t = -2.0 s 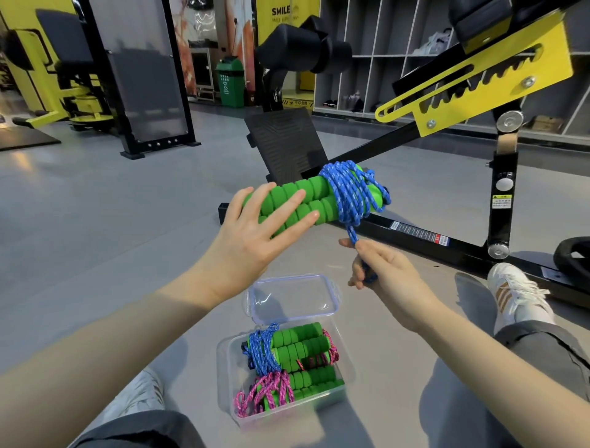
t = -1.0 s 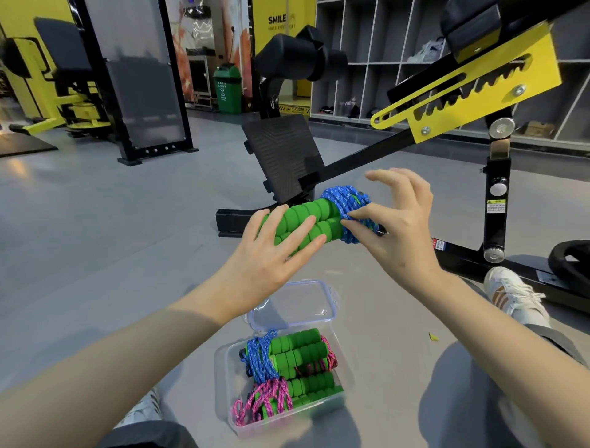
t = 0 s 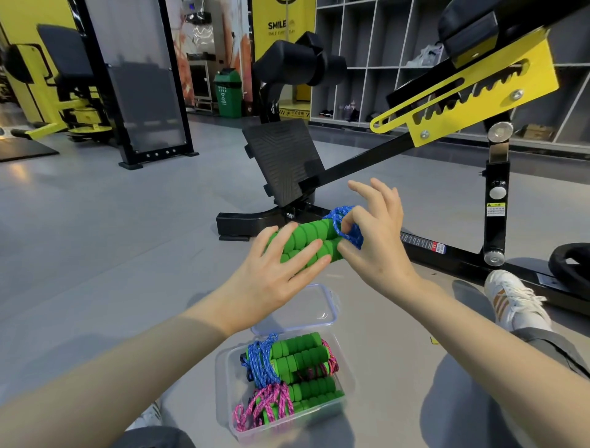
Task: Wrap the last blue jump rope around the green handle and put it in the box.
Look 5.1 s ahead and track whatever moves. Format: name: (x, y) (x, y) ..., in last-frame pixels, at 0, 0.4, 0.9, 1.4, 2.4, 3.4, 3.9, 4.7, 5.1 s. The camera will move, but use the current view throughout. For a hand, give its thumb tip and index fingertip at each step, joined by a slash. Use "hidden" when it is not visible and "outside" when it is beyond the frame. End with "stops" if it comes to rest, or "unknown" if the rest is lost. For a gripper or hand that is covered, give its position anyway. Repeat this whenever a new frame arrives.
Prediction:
blue jump rope with green handles: (315, 238) (312, 239) (308, 241) (303, 246) (298, 336) (298, 386) (300, 390) stops
left hand: (297, 251)/(319, 247) (289, 251)/(314, 245) (276, 251)/(304, 244) (265, 262)/(298, 251) (268, 351)/(297, 341) (284, 414)/(295, 394) (280, 432)/(290, 375) (297, 406)/(283, 390) (315, 412)/(293, 365)
right hand: (347, 239)/(347, 233) (333, 236)/(352, 234) (344, 242)/(348, 241) (350, 235)/(352, 234) (337, 349)/(325, 326) (328, 397)/(315, 380) (326, 431)/(316, 393) (306, 387)/(317, 369) (296, 352)/(292, 325)

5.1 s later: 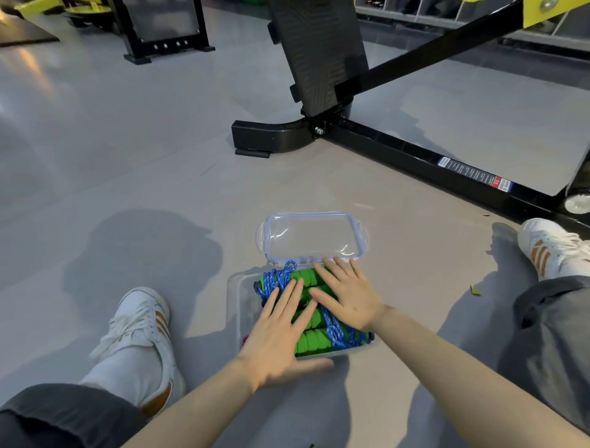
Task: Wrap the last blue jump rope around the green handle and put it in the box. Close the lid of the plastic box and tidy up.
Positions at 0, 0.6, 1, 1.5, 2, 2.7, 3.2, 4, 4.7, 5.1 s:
blue jump rope with green handles: (315, 331) (311, 340) (313, 341) (312, 344) (314, 340) (314, 336) (315, 333) (319, 327) stops
clear plastic lid with blue rim: (313, 237) (313, 237) (313, 237) (313, 237) (313, 237) (313, 237) (313, 237) (314, 238) (312, 221) (319, 238)
left hand: (332, 355)/(310, 301) (322, 311)/(299, 272) (316, 302)/(299, 271) (318, 290)/(299, 277) (324, 332)/(302, 303) (345, 336)/(313, 280) (334, 323)/(310, 295) (271, 240)/(271, 226) (259, 222)/(246, 206) (240, 239)/(230, 229)
right hand: (317, 292)/(313, 258) (318, 290)/(318, 273) (319, 290)/(317, 275) (317, 291)/(316, 282) (323, 293)/(315, 267) (333, 307)/(324, 275) (337, 308)/(327, 278) (358, 232)/(362, 221) (372, 220)/(373, 225) (397, 234)/(393, 240)

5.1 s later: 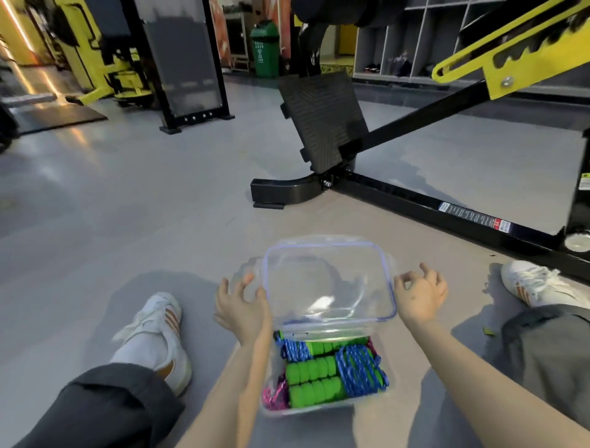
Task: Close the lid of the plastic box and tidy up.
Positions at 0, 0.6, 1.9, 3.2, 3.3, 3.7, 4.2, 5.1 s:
clear plastic lid with blue rim: (329, 284) (328, 288) (321, 346) (317, 352) (315, 353) (313, 356) (314, 359) (317, 361)
left hand: (260, 287)/(251, 278) (239, 305)/(237, 290) (263, 343)/(245, 339) (319, 374)/(306, 363) (320, 373)/(304, 360) (330, 378)/(310, 347) (335, 408)/(314, 361) (332, 410)/(314, 357)
right hand: (401, 279)/(398, 284) (409, 275)/(394, 281) (386, 330)/(380, 332) (386, 345)/(385, 321) (369, 345)/(366, 326) (345, 359)/(350, 329) (351, 406)/(342, 345) (352, 409)/(345, 353)

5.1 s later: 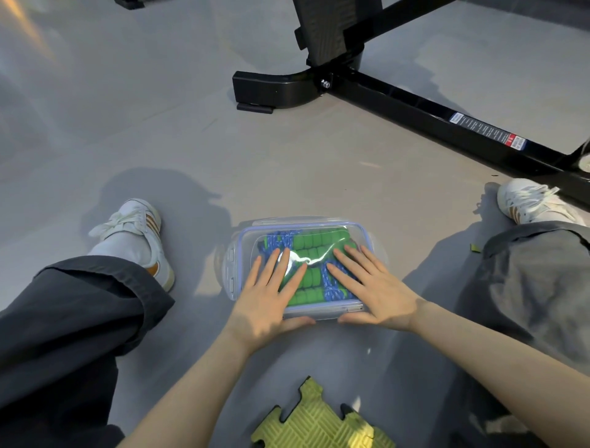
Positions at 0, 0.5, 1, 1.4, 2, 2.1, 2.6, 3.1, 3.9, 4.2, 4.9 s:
clear plastic lid with blue rim: (302, 266) (303, 267) (305, 273) (302, 268) (312, 264) (313, 261) (294, 266) (309, 258) (313, 258) (306, 268) (327, 275)
clear plastic box: (304, 275) (304, 275) (304, 275) (305, 277) (312, 271) (312, 269) (295, 276) (310, 267) (314, 266) (307, 275) (329, 284)
left hand: (314, 309)/(299, 263) (317, 317)/(299, 264) (309, 326)/(302, 269) (310, 312)/(299, 266) (305, 302)/(302, 261) (294, 300)/(303, 257) (314, 317)/(307, 293) (317, 325)/(307, 275) (279, 314)/(295, 268) (243, 308)/(266, 277) (330, 331)/(324, 271)
right hand: (334, 308)/(331, 260) (336, 318)/(328, 260) (339, 320)/(330, 268) (337, 306)/(330, 261) (331, 308)/(334, 268) (322, 311)/(330, 273) (337, 323)/(316, 282) (342, 315)/(325, 279) (312, 322)/(316, 290) (312, 276)/(307, 272) (358, 314)/(347, 272)

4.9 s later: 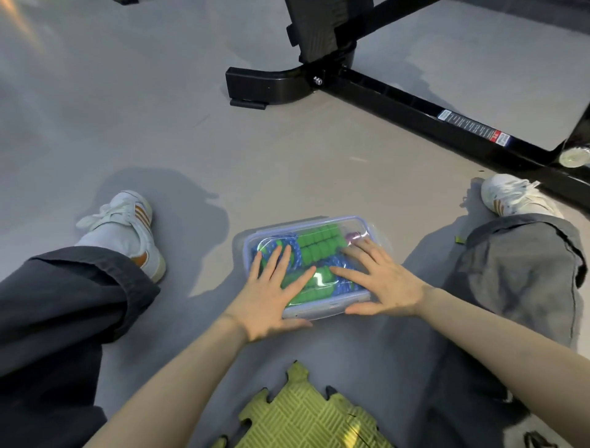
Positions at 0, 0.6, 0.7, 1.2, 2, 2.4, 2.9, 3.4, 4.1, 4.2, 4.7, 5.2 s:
clear plastic lid with blue rim: (313, 264) (313, 265) (314, 265) (312, 265) (314, 259) (312, 251) (303, 264) (312, 261) (311, 260) (310, 260) (308, 258) (305, 258)
clear plastic box: (313, 272) (313, 272) (314, 272) (312, 272) (314, 266) (312, 258) (303, 271) (312, 268) (310, 268) (309, 267) (308, 266) (304, 265)
left hand: (314, 316)/(311, 260) (310, 314)/(304, 270) (316, 317)/(313, 260) (304, 315)/(305, 268) (289, 303)/(292, 262) (263, 259)/(288, 228) (341, 324)/(319, 267) (326, 324)/(321, 276) (226, 284)/(272, 259) (278, 298)/(282, 274) (300, 304)/(289, 266) (349, 293)/(330, 255)
right hand: (342, 301)/(333, 261) (338, 300)/(329, 260) (343, 302)/(329, 260) (347, 298)/(328, 263) (341, 295)/(329, 259) (296, 291)/(312, 271) (340, 312)/(330, 271) (339, 311)/(327, 279) (306, 307)/(296, 292) (334, 280)/(323, 263) (353, 295)/(343, 256) (347, 289)/(343, 251)

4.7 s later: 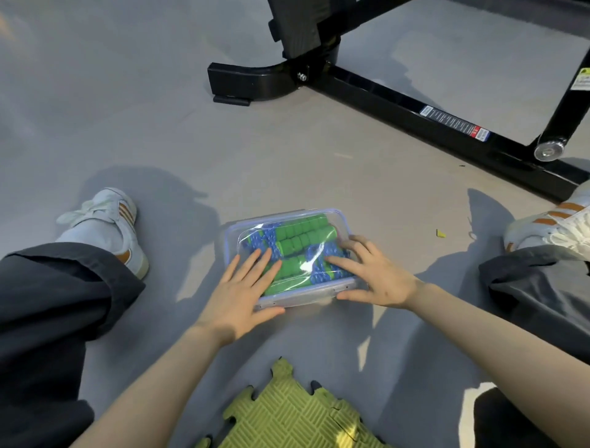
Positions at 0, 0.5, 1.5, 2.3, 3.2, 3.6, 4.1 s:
clear plastic lid with blue rim: (291, 255) (289, 254) (278, 250) (286, 250) (307, 280) stops
clear plastic box: (291, 262) (288, 262) (278, 257) (286, 257) (307, 286) stops
left hand: (284, 301)/(274, 263) (333, 288)/(314, 251) (270, 290)/(296, 253) (329, 309)/(297, 269) (280, 240)/(265, 249) (280, 230)/(267, 227) (286, 235)/(263, 232)
right hand: (336, 290)/(326, 252) (331, 284)/(327, 246) (340, 292)/(317, 252) (327, 239)/(326, 232) (316, 238)/(323, 226) (317, 235)/(324, 236) (314, 232)/(327, 232)

